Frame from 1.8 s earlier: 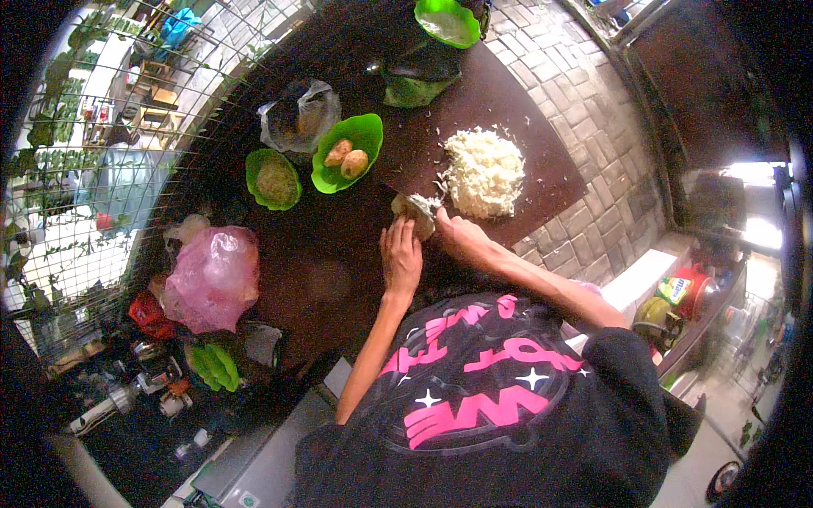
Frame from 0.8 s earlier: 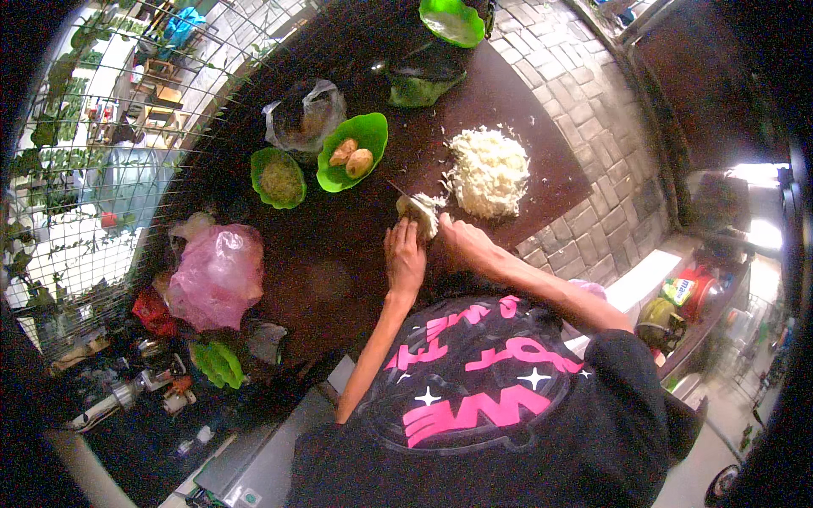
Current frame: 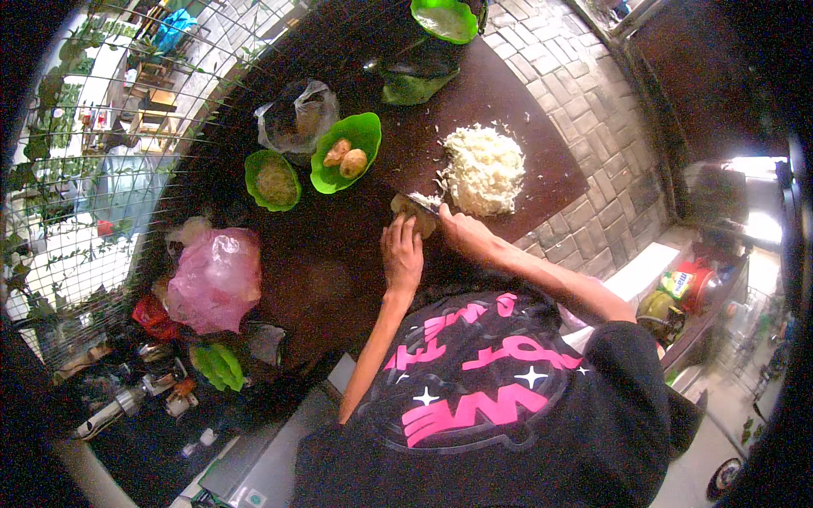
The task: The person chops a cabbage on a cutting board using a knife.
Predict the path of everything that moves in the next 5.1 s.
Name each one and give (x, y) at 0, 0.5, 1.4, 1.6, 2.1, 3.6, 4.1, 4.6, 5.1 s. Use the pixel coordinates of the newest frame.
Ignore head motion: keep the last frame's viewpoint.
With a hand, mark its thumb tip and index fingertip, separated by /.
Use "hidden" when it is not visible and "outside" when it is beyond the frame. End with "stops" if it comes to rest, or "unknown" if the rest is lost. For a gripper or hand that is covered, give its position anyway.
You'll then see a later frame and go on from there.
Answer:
kitchen knife: (417, 203) (411, 205) (435, 210) (433, 212) (425, 208) (421, 208) (420, 205) (419, 206) (409, 201)
right hand: (446, 229)/(450, 215) (444, 234)/(448, 223) (479, 241)/(476, 223) (477, 241)/(474, 225) (463, 238)/(465, 233) (455, 238)/(455, 226) (451, 233)/(452, 223) (453, 233)/(450, 221) (439, 235)/(444, 222)

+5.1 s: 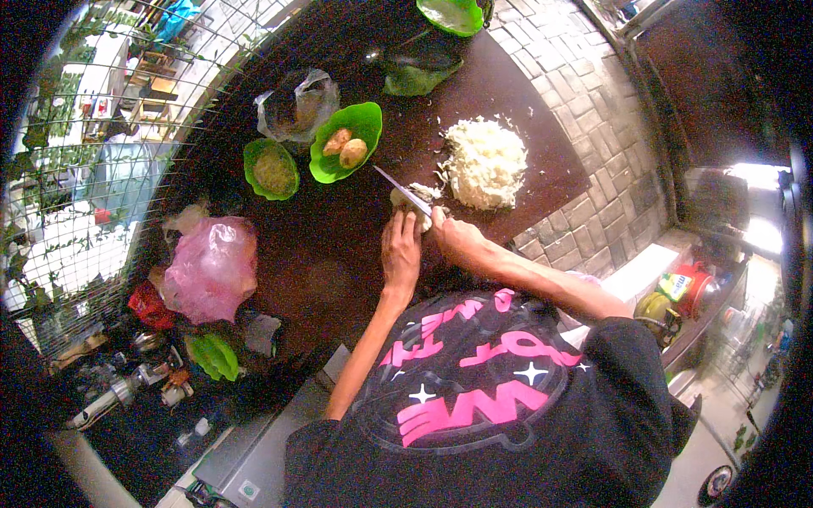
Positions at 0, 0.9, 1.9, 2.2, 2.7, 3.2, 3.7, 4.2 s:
kitchen knife: (408, 193) (419, 200) (427, 193) (441, 182) (431, 199) stops
left hand: (412, 230)/(410, 214) (414, 229)/(409, 211) (418, 222)/(411, 211) (409, 204)/(401, 202) (416, 208)/(400, 205) (417, 210)/(400, 203) stops
right hand: (437, 228)/(442, 216) (452, 230)/(452, 218) (461, 237)/(454, 212) (472, 230)/(472, 217) (460, 240)/(461, 223) (457, 233)/(453, 227) (467, 239)/(465, 222) (468, 238)/(469, 220)

